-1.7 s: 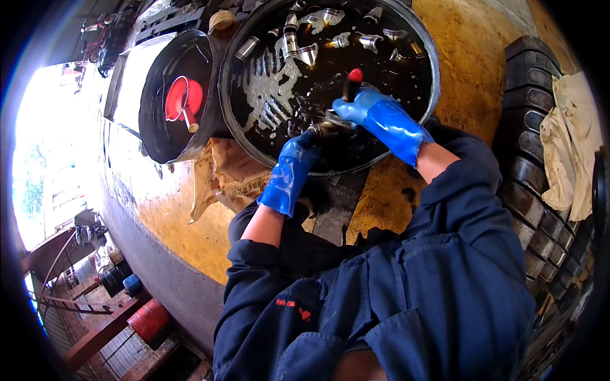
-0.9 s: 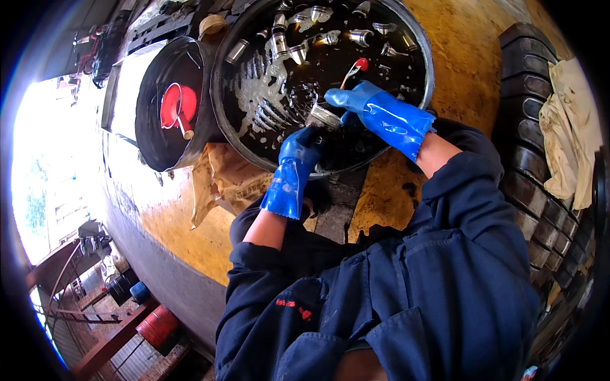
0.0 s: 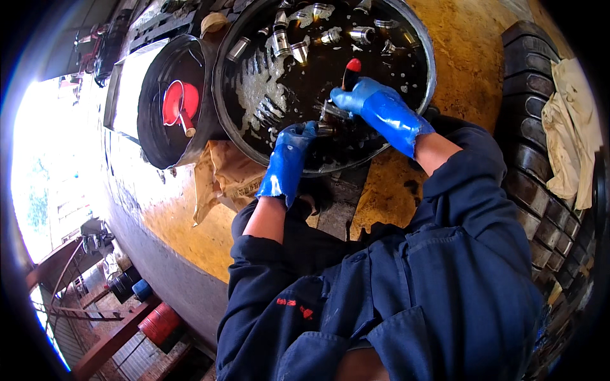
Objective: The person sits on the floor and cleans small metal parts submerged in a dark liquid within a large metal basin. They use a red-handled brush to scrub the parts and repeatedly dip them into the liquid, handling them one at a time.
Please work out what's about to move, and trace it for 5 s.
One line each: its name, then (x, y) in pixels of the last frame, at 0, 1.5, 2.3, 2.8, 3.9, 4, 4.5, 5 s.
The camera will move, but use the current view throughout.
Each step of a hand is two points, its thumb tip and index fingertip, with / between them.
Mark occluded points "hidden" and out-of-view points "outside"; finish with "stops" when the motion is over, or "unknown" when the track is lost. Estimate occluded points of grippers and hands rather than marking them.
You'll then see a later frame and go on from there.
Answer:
red-tipped cleaning brush: (344, 92) (336, 82) (338, 123) (354, 91) (329, 113) (331, 119) (328, 98) (354, 83)
shiny cylindrical metal part: (318, 130) (296, 112) (302, 118) (296, 108) (296, 113) (296, 114) (291, 111) (315, 113)
left hand: (318, 128)/(316, 122) (276, 109)/(291, 110) (279, 108)/(299, 117) (280, 104)/(288, 104) (275, 108)/(290, 111) (277, 108)/(293, 113) (270, 109)/(289, 112) (326, 124)/(321, 119)
right hand: (331, 93)/(344, 98) (330, 78)/(330, 89) (327, 120)/(311, 113) (343, 92)/(353, 101) (324, 112)/(315, 102) (325, 112)/(316, 103) (323, 102)/(313, 91) (343, 84)/(352, 93)

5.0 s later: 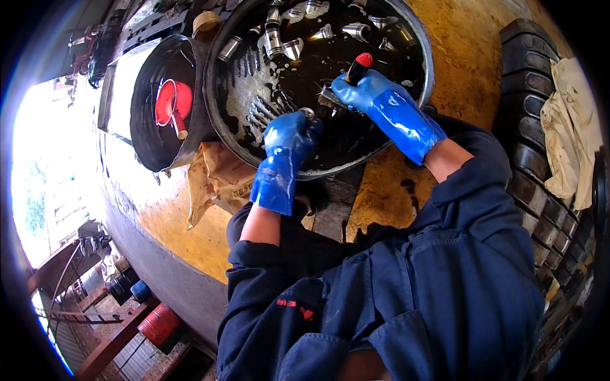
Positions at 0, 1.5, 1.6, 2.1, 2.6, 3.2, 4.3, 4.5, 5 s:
red-tipped cleaning brush: (344, 83) (352, 86) (343, 100) (332, 115) (333, 96) (343, 86) (325, 111) (339, 97) (321, 113)
shiny cylindrical metal part: (305, 115) (306, 118) (300, 121) (299, 133) (303, 127) (286, 119) (299, 137) (304, 131) (305, 129)
left hand: (317, 126)/(311, 121) (325, 130)/(322, 108) (321, 130)/(320, 108) (308, 149)/(309, 129) (306, 136)/(306, 119) (292, 124)/(286, 108) (314, 141)/(319, 132) (315, 145)/(313, 128) (326, 144)/(320, 124)
right hand: (333, 85)/(343, 93) (342, 91)/(352, 95) (346, 100)/(354, 97) (326, 122)/(312, 117) (317, 106)/(331, 111) (331, 78)/(335, 88) (323, 116)/(311, 107) (342, 98)/(343, 94) (317, 120)/(311, 114)

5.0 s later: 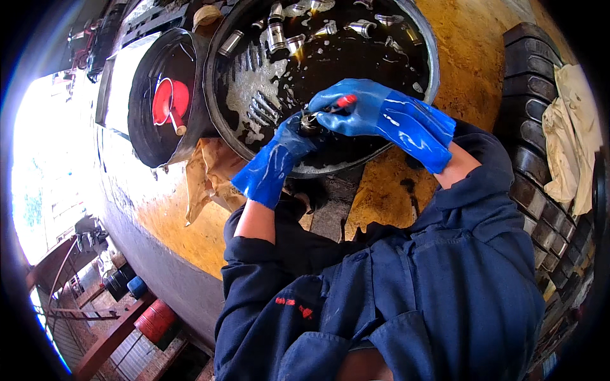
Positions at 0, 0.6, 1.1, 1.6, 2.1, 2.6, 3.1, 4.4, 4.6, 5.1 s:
red-tipped cleaning brush: (328, 110) (346, 85) (358, 107) (368, 101) (370, 100) stops
shiny cylindrical metal part: (309, 125) (306, 108) (302, 91) (247, 91) (233, 99) stops
left hand: (330, 142)/(325, 120) (332, 142)/(325, 123) (324, 99)/(311, 79) (246, 84)/(241, 81) (224, 91)/(226, 88) stops
right hand: (323, 117)/(317, 110) (347, 87)/(355, 88) (361, 110)/(361, 98) (367, 103)/(371, 99) stops

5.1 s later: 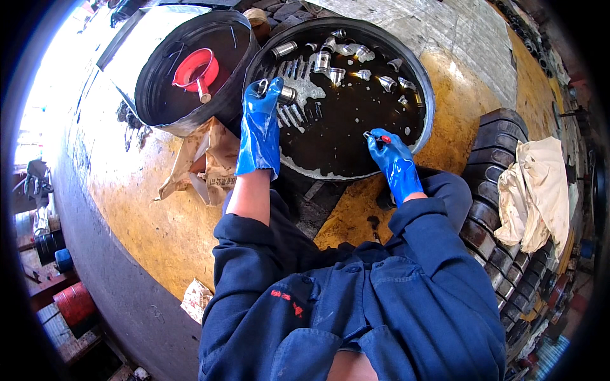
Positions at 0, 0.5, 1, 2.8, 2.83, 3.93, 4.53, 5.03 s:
red-tipped cleaning brush: (376, 137) (376, 136) (375, 137) (379, 136) (378, 136) (356, 143) (352, 141) (365, 127)
shiny cylindrical metal part: (279, 92) (280, 92) (279, 92) (187, 154) (189, 155) hidden hidden hidden
left hand: (279, 80)/(274, 82) (279, 81)/(275, 82) (279, 81)/(274, 81) (185, 150)/(183, 148) (185, 150)/(184, 149) (387, 117)/(390, 105) (380, 122)/(384, 112) (325, 114)/(323, 110)
right hand: (371, 138)/(373, 134) (372, 137)/(374, 134) (371, 137)/(373, 135) (373, 137)/(376, 132) (373, 137)/(375, 132) (356, 148)/(363, 142) (355, 149)/(360, 142) (364, 130)/(364, 134)

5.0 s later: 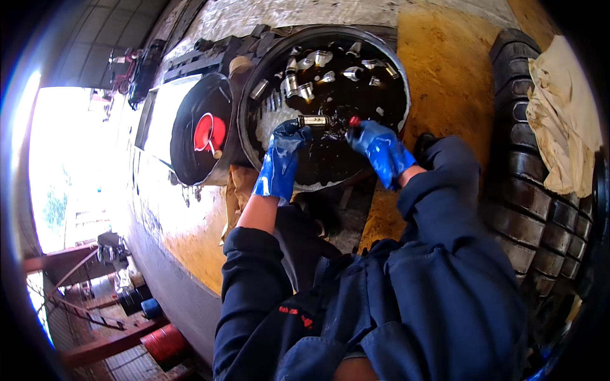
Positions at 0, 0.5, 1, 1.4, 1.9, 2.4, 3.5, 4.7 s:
red-tipped cleaning brush: (349, 127) (336, 112) (338, 116) (340, 126) (334, 127) (335, 130) (341, 131) (335, 132)
shiny cylindrical metal part: (313, 121) (317, 137) (316, 151) (319, 153) (322, 155) (316, 159) (322, 157) (312, 159)
left hand: (305, 134)/(305, 130) (315, 147)/(312, 140) (322, 161)/(321, 152) (321, 166)/(317, 157) (315, 166)/(312, 155) (316, 162)/(313, 165) (326, 165)/(326, 163) (325, 157)/(324, 159)
right hand: (347, 131)/(353, 133) (327, 114)/(338, 117) (328, 119)/(337, 125) (327, 129)/(341, 129) (324, 131)/(336, 132) (325, 134)/(336, 139) (334, 135)/(343, 137) (327, 135)/(338, 137)

